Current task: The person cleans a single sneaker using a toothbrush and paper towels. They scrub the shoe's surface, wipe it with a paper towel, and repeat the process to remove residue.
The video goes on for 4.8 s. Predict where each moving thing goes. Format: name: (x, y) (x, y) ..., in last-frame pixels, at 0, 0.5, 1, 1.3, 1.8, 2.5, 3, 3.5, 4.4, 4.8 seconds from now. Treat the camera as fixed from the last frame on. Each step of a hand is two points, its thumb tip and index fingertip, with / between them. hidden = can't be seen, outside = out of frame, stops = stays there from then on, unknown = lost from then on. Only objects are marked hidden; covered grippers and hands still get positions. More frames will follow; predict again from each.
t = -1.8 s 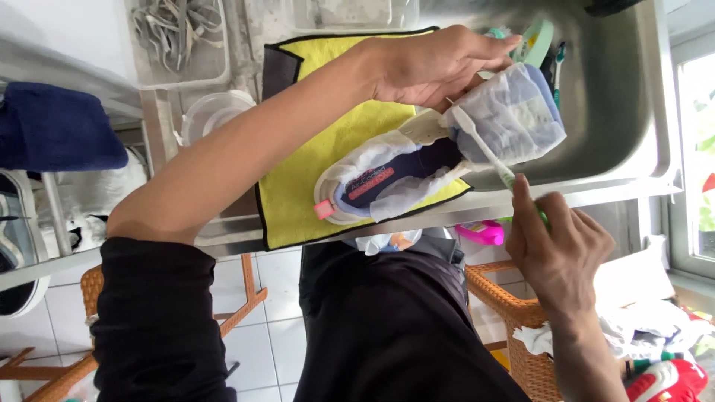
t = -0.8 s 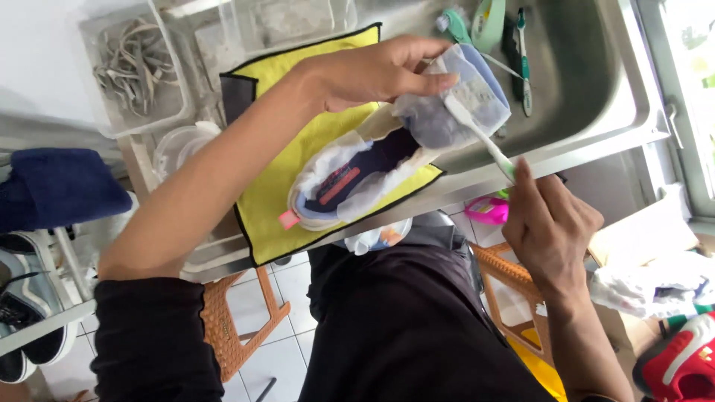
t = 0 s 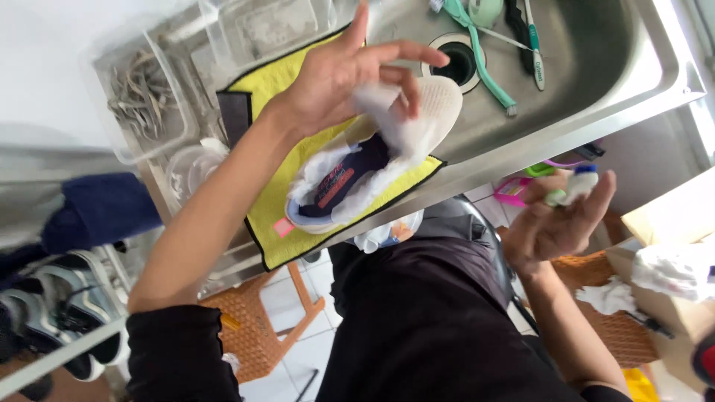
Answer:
green and white toothbrush: (566, 192) (494, 184) (448, 195) (452, 213) (457, 229) (462, 222) (452, 219) (422, 228) (480, 191) (466, 188)
damp crumpled paper towel: (404, 123) (424, 136) (396, 140) (400, 143) (392, 139) (394, 138) (397, 136) (394, 140) (402, 138) (396, 135)
left hand: (364, 8)/(445, 70) (369, 29)/(408, 70) (364, 57)/(376, 59) (378, 74)/(365, 85) (347, 70)/(365, 38) (356, 98)/(371, 29) (322, 74)/(370, 6) (339, 97)/(405, 67) (342, 131)/(430, 79) (365, 125)/(361, 136)
right hand: (546, 198)/(606, 190) (470, 166)/(445, 150) (429, 169)/(403, 147) (431, 185)/(412, 152) (427, 196)/(410, 168) (431, 193)/(414, 166) (420, 198)/(401, 162) (411, 198)/(389, 169) (454, 137)/(436, 132) (422, 119)/(399, 104)

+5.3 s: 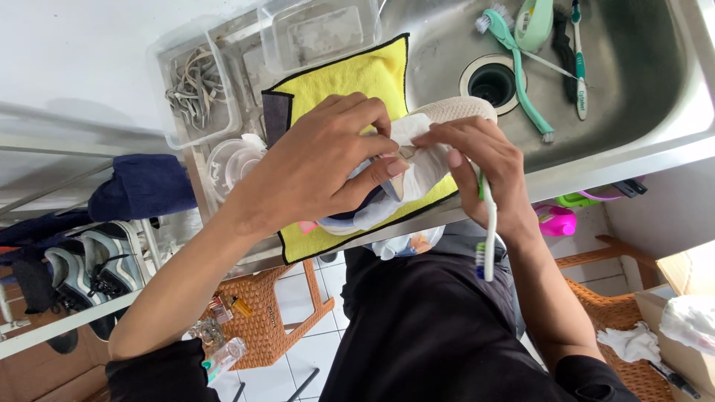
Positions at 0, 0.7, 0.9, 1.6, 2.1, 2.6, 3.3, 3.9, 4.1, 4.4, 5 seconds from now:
green and white toothbrush: (489, 212) (476, 189) (328, 290) (294, 204) (281, 220) stops
white paper towel sheet: hidden hidden hidden hidden (383, 254) (381, 278) (224, 223) (131, 183) (146, 168) (165, 171) (154, 192)
damp crumpled paper towel: (422, 154) (432, 143) stops
left hand: (405, 165)/(387, 160) (344, 203)/(350, 131) (322, 298)/(333, 250) (283, 226)/(272, 201) (349, 275)/(353, 269) (376, 292)/(382, 274) (163, 220)/(147, 202) (89, 249)/(39, 196) (169, 229)/(130, 199) (153, 220)/(122, 212) (101, 241)/(107, 244)
right hand: (451, 152)/(425, 139) (438, 243)/(447, 209) (392, 287)/(398, 261) (416, 281)/(428, 276) (404, 252)/(399, 247) (384, 284)/(384, 294) (249, 163)/(213, 155) (147, 134)/(102, 105) (170, 149)/(147, 124) (197, 152)/(185, 133) (162, 137)/(141, 137)

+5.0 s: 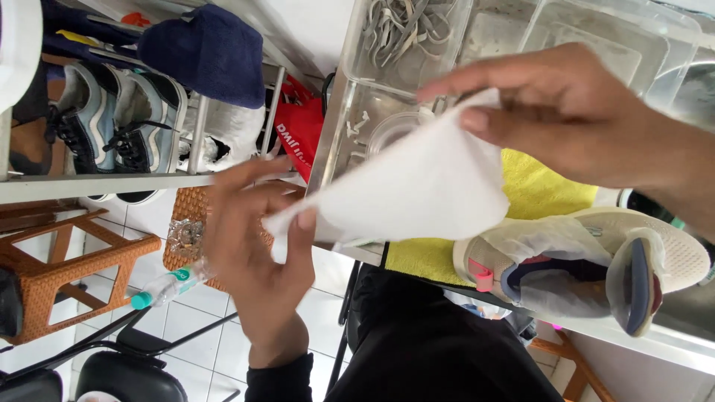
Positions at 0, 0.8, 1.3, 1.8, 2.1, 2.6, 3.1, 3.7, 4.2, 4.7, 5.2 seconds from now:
white paper towel sheet: (413, 184) (426, 148) (415, 155) (403, 166) (403, 159) (426, 157) (472, 118) (681, 123) outside outside outside
left hand: (306, 203)/(297, 200) (419, 205)/(406, 167) (403, 194)/(396, 184) (374, 176)/(359, 145) (367, 184)/(356, 154) (377, 180)/(367, 157) (375, 160)/(365, 133) outside outside outside outside
right hand: (474, 125)/(429, 97) (450, 122)/(439, 83) (434, 129)/(431, 111) (426, 139)/(448, 150) (435, 133)/(435, 115) (463, 130)/(461, 103) unknown

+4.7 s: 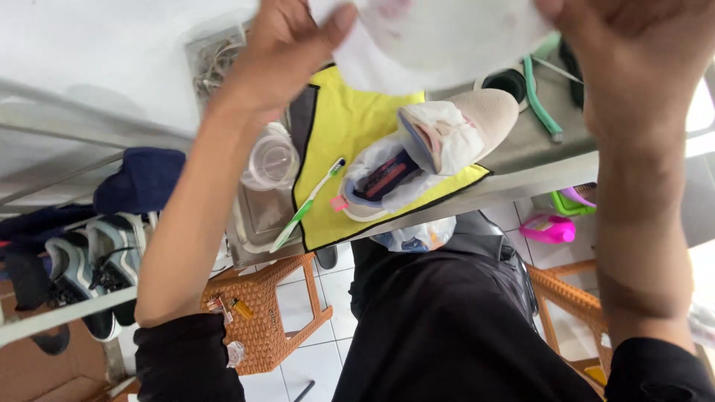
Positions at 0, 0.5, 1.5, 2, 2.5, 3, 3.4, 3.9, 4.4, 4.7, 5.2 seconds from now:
beige knit sneaker: (427, 153) (427, 153) (427, 153) (427, 153) (427, 153) (433, 173) (431, 177) (436, 166) (423, 161) stops
white paper towel sheet: (436, 39) (490, 57) (461, 133) (460, 123) (580, 99) (574, 133) (564, 136) (561, 140) (554, 140) (552, 129) (471, 121)
damp crumpled paper towel: (452, 136) (452, 136) (452, 136) (452, 136) (452, 136) (473, 142) (472, 144) (476, 144) (461, 143) stops
left hand: (356, 14)/outside (426, 42)/(447, 6) (400, 96)/(418, 79) (413, 77)/(429, 71) (465, 67)/(492, 51) (482, 165)/(492, 119) (466, 163)/(486, 118) (456, 129)/(498, 108) (451, 142)/(484, 116) (463, 112)/(490, 98) (418, 85)/(440, 73)
right hand: (539, 9)/outside (576, 42)/(604, 26) (483, 198)/(480, 200) (495, 171)/(499, 182) (671, 109)/(665, 109) (667, 133)/(700, 133) (641, 139)/(660, 147) (630, 141)/(643, 147) (630, 141)/(646, 147) (632, 141)/(644, 145) (498, 194)/(490, 198)

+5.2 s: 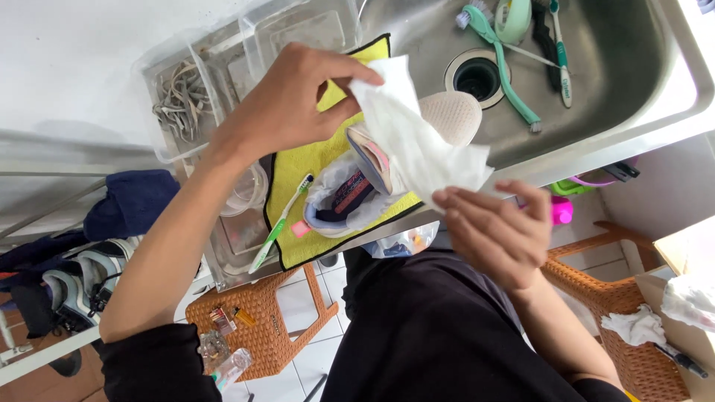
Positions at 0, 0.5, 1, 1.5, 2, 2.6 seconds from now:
white paper towel sheet: (416, 136) (409, 122) (400, 138) (389, 154) (405, 163) (394, 155)
left hand: (360, 100)/(381, 85) (362, 95)/(374, 79) (336, 115)/(356, 96) (319, 135)/(346, 124) (389, 142)/(411, 122) (409, 111)/(425, 101)
right hand: (447, 213)/(440, 217) (474, 182)/(482, 190) (454, 219)/(443, 229) (406, 234)/(407, 237) (447, 196)/(448, 163) (442, 154)/(452, 144)

